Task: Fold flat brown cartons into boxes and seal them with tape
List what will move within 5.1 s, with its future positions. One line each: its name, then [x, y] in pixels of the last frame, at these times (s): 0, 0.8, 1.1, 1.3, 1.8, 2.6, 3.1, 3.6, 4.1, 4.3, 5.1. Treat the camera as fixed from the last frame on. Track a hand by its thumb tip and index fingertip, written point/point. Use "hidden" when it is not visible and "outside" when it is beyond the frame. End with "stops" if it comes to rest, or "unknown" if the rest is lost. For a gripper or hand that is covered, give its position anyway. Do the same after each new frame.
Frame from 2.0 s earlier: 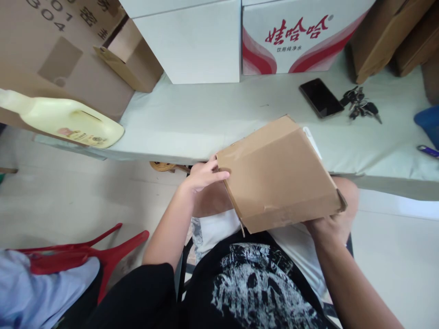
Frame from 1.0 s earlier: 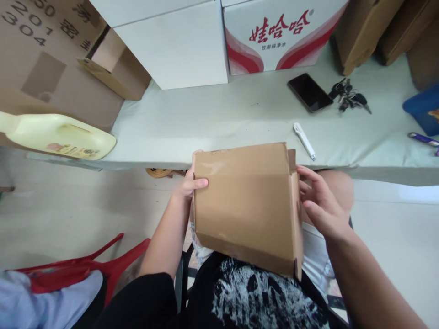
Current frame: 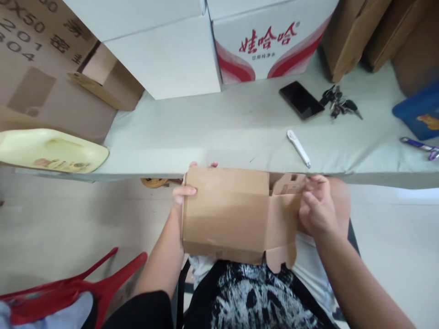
brown cardboard carton: [240, 215] [333, 168] [419, 87] [426, 50] outside [345, 19] [313, 64] stops
left hand: [197, 190]/[199, 168] [231, 134]/[225, 135] [257, 127]/[255, 124] [274, 119]/[274, 114] [289, 122]/[290, 117] [311, 82]/[314, 82] [235, 109]/[239, 108] [174, 118]/[173, 117] [110, 93]/[94, 85] [96, 82]/[81, 75] [98, 90]/[87, 89]
right hand: [300, 192]/[309, 182] [334, 197]/[329, 194] [375, 140]/[368, 141] [377, 114]/[365, 120] [373, 74]/[360, 79] [320, 74]/[330, 57] [236, 133]/[229, 126] [202, 156]/[200, 148] [203, 157]/[203, 150] stops

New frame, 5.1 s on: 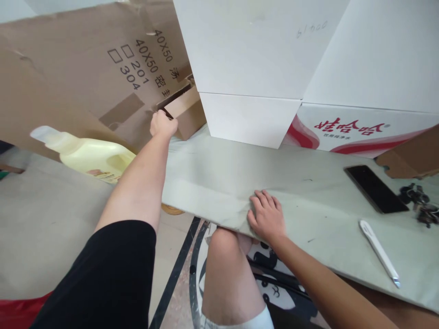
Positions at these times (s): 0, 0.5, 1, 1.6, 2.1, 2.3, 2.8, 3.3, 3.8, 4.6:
brown cardboard carton with clear tape: [185, 111] [183, 132] [226, 147] [294, 178] [331, 194] [331, 196] [332, 199] [338, 196] [340, 196] [337, 194]
left hand: [178, 120]/[168, 115] [170, 148]/[174, 144] [208, 165]/[212, 166] [249, 177]/[246, 181] [273, 179]/[259, 190] [282, 181]/[270, 193] [281, 184]/[288, 179] [286, 188]/[297, 165] [310, 197]/[312, 163] [314, 196]/[305, 173]
right hand: [252, 209]/[250, 200] [253, 210]/[252, 199] [254, 210]/[251, 200] [265, 219]/[258, 212] [383, 219]/[395, 201] [371, 212]/[378, 199] [378, 234]/[382, 230] [390, 247]/[386, 247] [386, 254]/[381, 254] [380, 223]/[371, 221]

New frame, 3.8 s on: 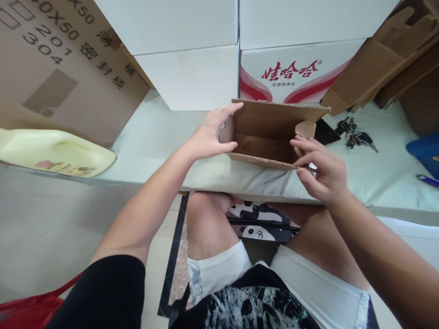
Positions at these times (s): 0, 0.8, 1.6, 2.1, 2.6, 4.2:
brown cardboard carton with clear tape: [269, 135] [272, 135] [271, 136] [265, 138] [267, 138] [282, 175]
left hand: [241, 140]/[240, 109] [246, 139]/[243, 122] [244, 129]/[233, 118] [242, 127]/[232, 125] [241, 129]/[241, 124] [243, 146]/[249, 158]
right hand: [295, 168]/[294, 170] [295, 148]/[293, 150] [292, 138]/[312, 102] [294, 134]/[285, 126] [293, 135]/[283, 128] [324, 197]/[328, 156]

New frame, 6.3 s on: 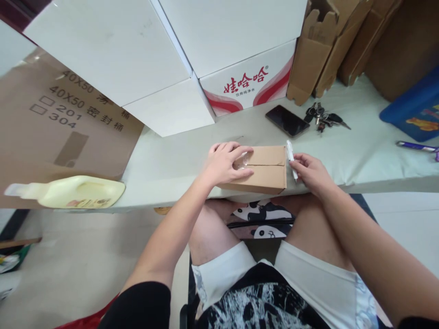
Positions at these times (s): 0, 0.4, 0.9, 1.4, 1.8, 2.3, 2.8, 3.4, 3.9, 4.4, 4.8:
brown cardboard carton with clear tape: [255, 168] [256, 171] [258, 156] [256, 156] [256, 156] [254, 158] [252, 160] stops
white pen-shaped utility knife: [292, 160] [299, 159] [300, 158] [301, 144] [303, 120] [281, 126] [272, 131] [271, 132] [270, 133] stops
left hand: [251, 170]/[251, 152] [248, 196]/[252, 153] [253, 168]/[251, 140] [251, 160]/[245, 139] [251, 159]/[246, 138] [251, 159]/[250, 143] stops
right hand: [288, 162]/[288, 161] [293, 161]/[295, 158] [295, 162]/[297, 158] unknown

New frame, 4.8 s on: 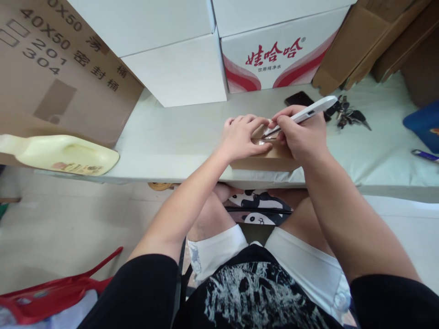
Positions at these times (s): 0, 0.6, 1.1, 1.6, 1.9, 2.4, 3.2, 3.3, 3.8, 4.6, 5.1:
white pen-shaped utility knife: [302, 116] [302, 116] [300, 115] [302, 116] [304, 116] [305, 117] [305, 116] [306, 117] [311, 116] [331, 158] hidden
right hand: [276, 120]/[273, 123] [276, 119]/[274, 122] [278, 122]/[272, 123] [280, 122]/[274, 122] [282, 120]/[278, 120] [282, 119]/[280, 118] [284, 119]/[280, 120] [285, 120]/[281, 119] [290, 118]/[290, 115] [314, 156]/[322, 148] [309, 140]/[309, 133]

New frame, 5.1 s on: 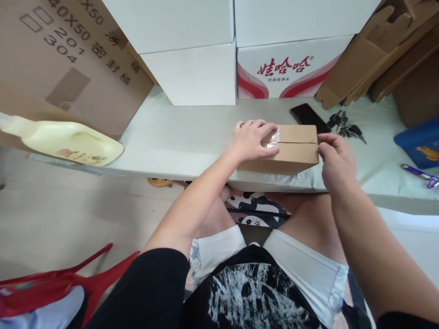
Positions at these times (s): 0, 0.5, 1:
left hand: [275, 148]/[276, 131] [275, 145]/[276, 129] [266, 133]/[263, 141]
right hand: [314, 146]/[314, 140] [297, 146]/[301, 124] [301, 135]/[303, 137]

